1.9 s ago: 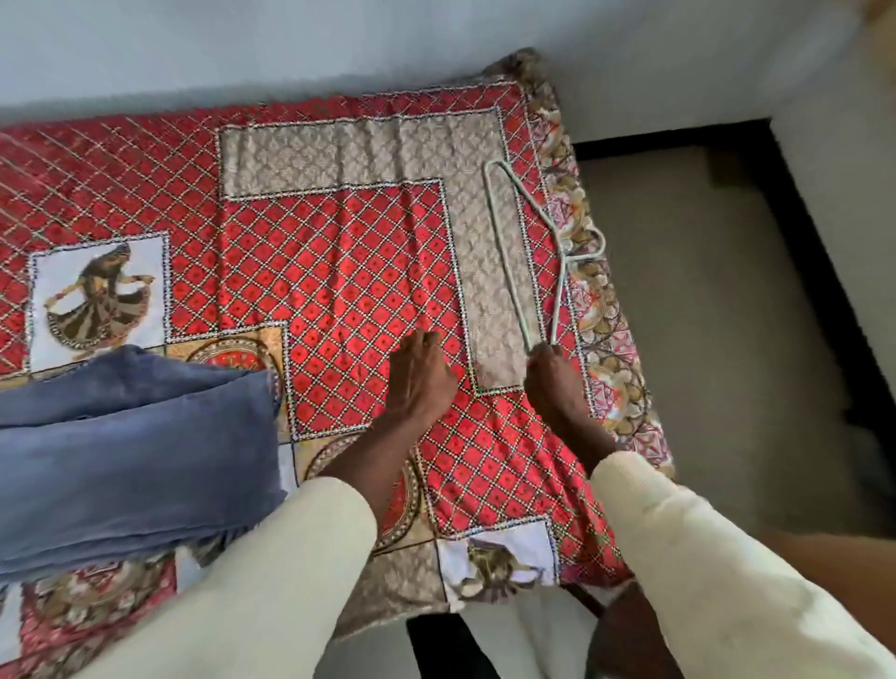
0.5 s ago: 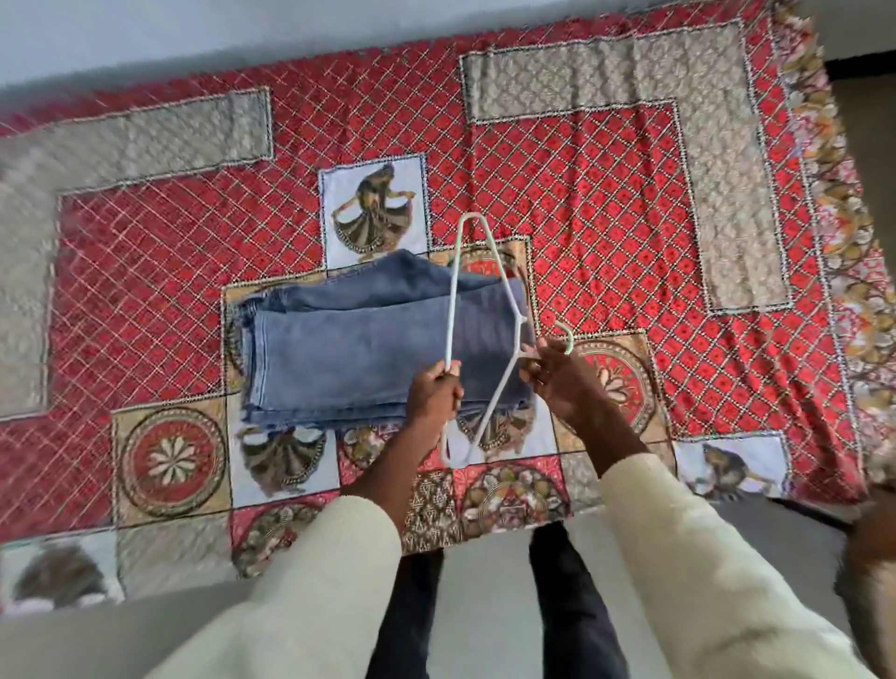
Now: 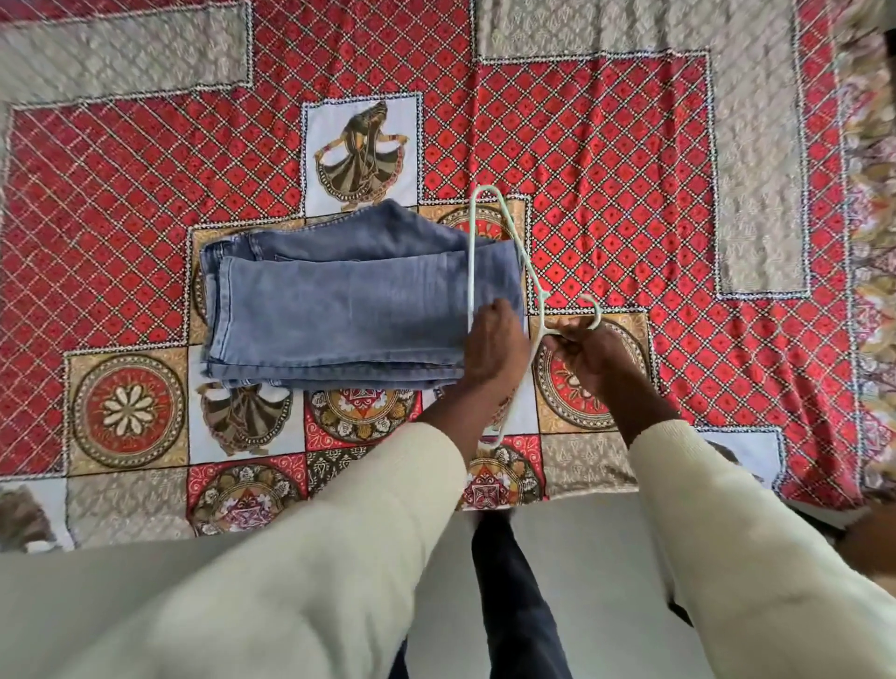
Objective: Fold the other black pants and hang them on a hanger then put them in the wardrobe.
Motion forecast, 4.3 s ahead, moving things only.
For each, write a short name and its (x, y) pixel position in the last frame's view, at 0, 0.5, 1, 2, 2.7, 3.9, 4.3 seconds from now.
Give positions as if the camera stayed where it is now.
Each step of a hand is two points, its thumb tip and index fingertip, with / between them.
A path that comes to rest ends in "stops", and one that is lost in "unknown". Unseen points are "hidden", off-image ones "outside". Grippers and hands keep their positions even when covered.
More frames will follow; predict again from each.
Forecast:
white plastic hanger: (511, 315) (514, 310) (417, 296) (365, 304) (348, 304) (150, 178) hidden
folded grey-black jeans: (357, 301) (360, 304) (315, 298) (300, 298) (266, 292) (259, 263) (196, 297)
left hand: (510, 329)/(502, 309) (513, 316)/(499, 258) (361, 286)/(398, 267) (167, 310)/(190, 295) (298, 341)/(285, 271) (210, 314)/(192, 246) outside
right hand: (558, 333)/(565, 328) (552, 326)/(557, 322) (458, 305)/(461, 295) (390, 307)/(396, 306) (362, 305)/(363, 310) (191, 188)/(182, 228) unknown

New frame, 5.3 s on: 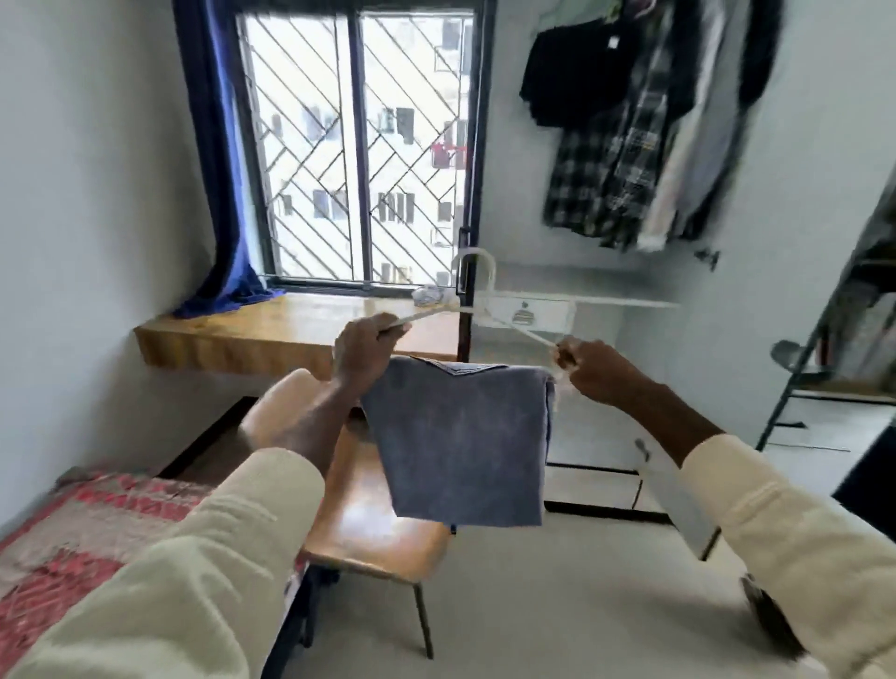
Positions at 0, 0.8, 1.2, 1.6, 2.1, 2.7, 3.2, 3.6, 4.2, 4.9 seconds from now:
white plastic hanger: (469, 322) (601, 180) (587, 99) (572, 17) outside outside outside outside hidden hidden
folded grey-black jeans: (462, 441) (573, 261) (578, 177) (558, 94) (541, 54) (538, 67) (545, 63) (573, 77) stops
wardrobe door with paper sheet: (476, 210) (476, 210) (476, 210) (476, 210) (476, 210) (476, 210) (476, 210) (476, 210) (476, 210) (504, 262)
left hand: (411, 322)/(404, 329) (563, 183)/(561, 188) (555, 125)/(548, 116) (546, 68)/(541, 68) (537, 29)/(534, 40) (532, 56)/(522, 53) (543, 78)/(527, 64) (546, 128)/(539, 109) (514, 192)/(514, 181) (469, 240)/(485, 242)
right hand: (562, 360)/(557, 369) (648, 201)/(652, 217) (624, 110)/(626, 120) (596, 35)/(599, 35) outside (549, 16)/(556, 11) (548, 79)/(555, 74) (563, 133)/(562, 125) (528, 200)/(525, 196) (503, 226)/(502, 225)

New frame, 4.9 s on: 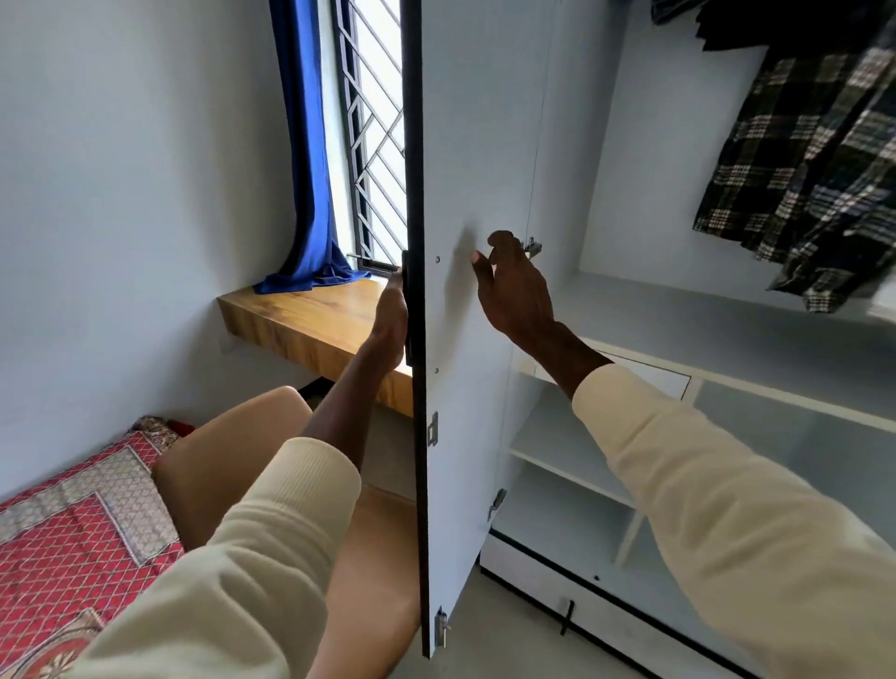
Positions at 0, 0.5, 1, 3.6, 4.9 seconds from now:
wardrobe door with paper sheet: (473, 322) (539, 330) (609, 275) (729, 344) (664, 272)
left hand: (410, 272)/(441, 279) (552, 288)/(558, 267) (711, 282)/(685, 249) outside (772, 283)/(773, 237)
right hand: (478, 253)/(489, 248) (621, 184)/(619, 182) (767, 181)/(789, 166) unknown

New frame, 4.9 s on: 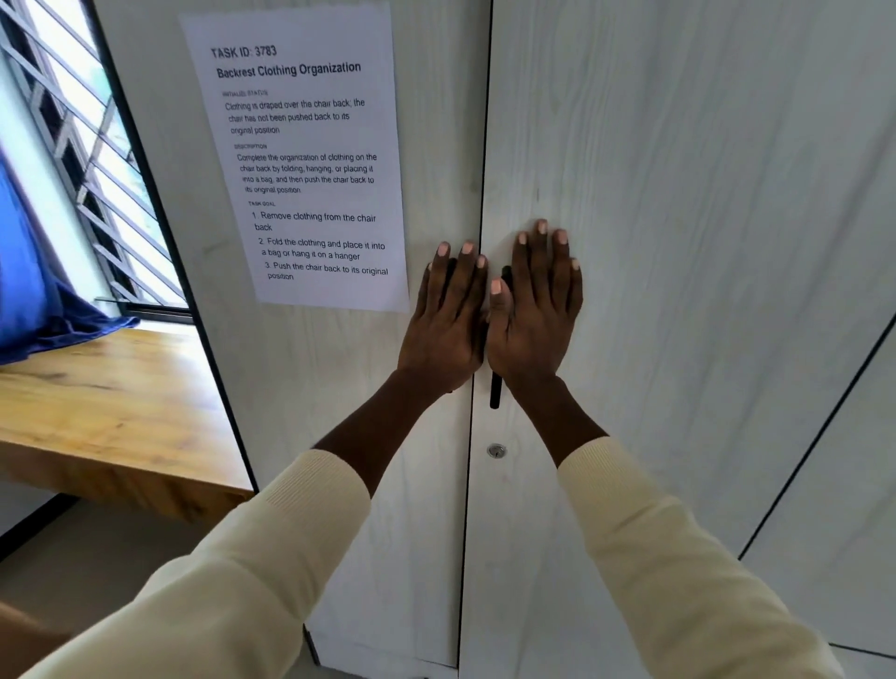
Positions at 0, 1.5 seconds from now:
wardrobe door with paper sheet: (350, 322) (337, 348)
plain wardrobe door: (658, 308) (673, 333)
left hand: (497, 313)/(478, 257) (461, 301)/(447, 341)

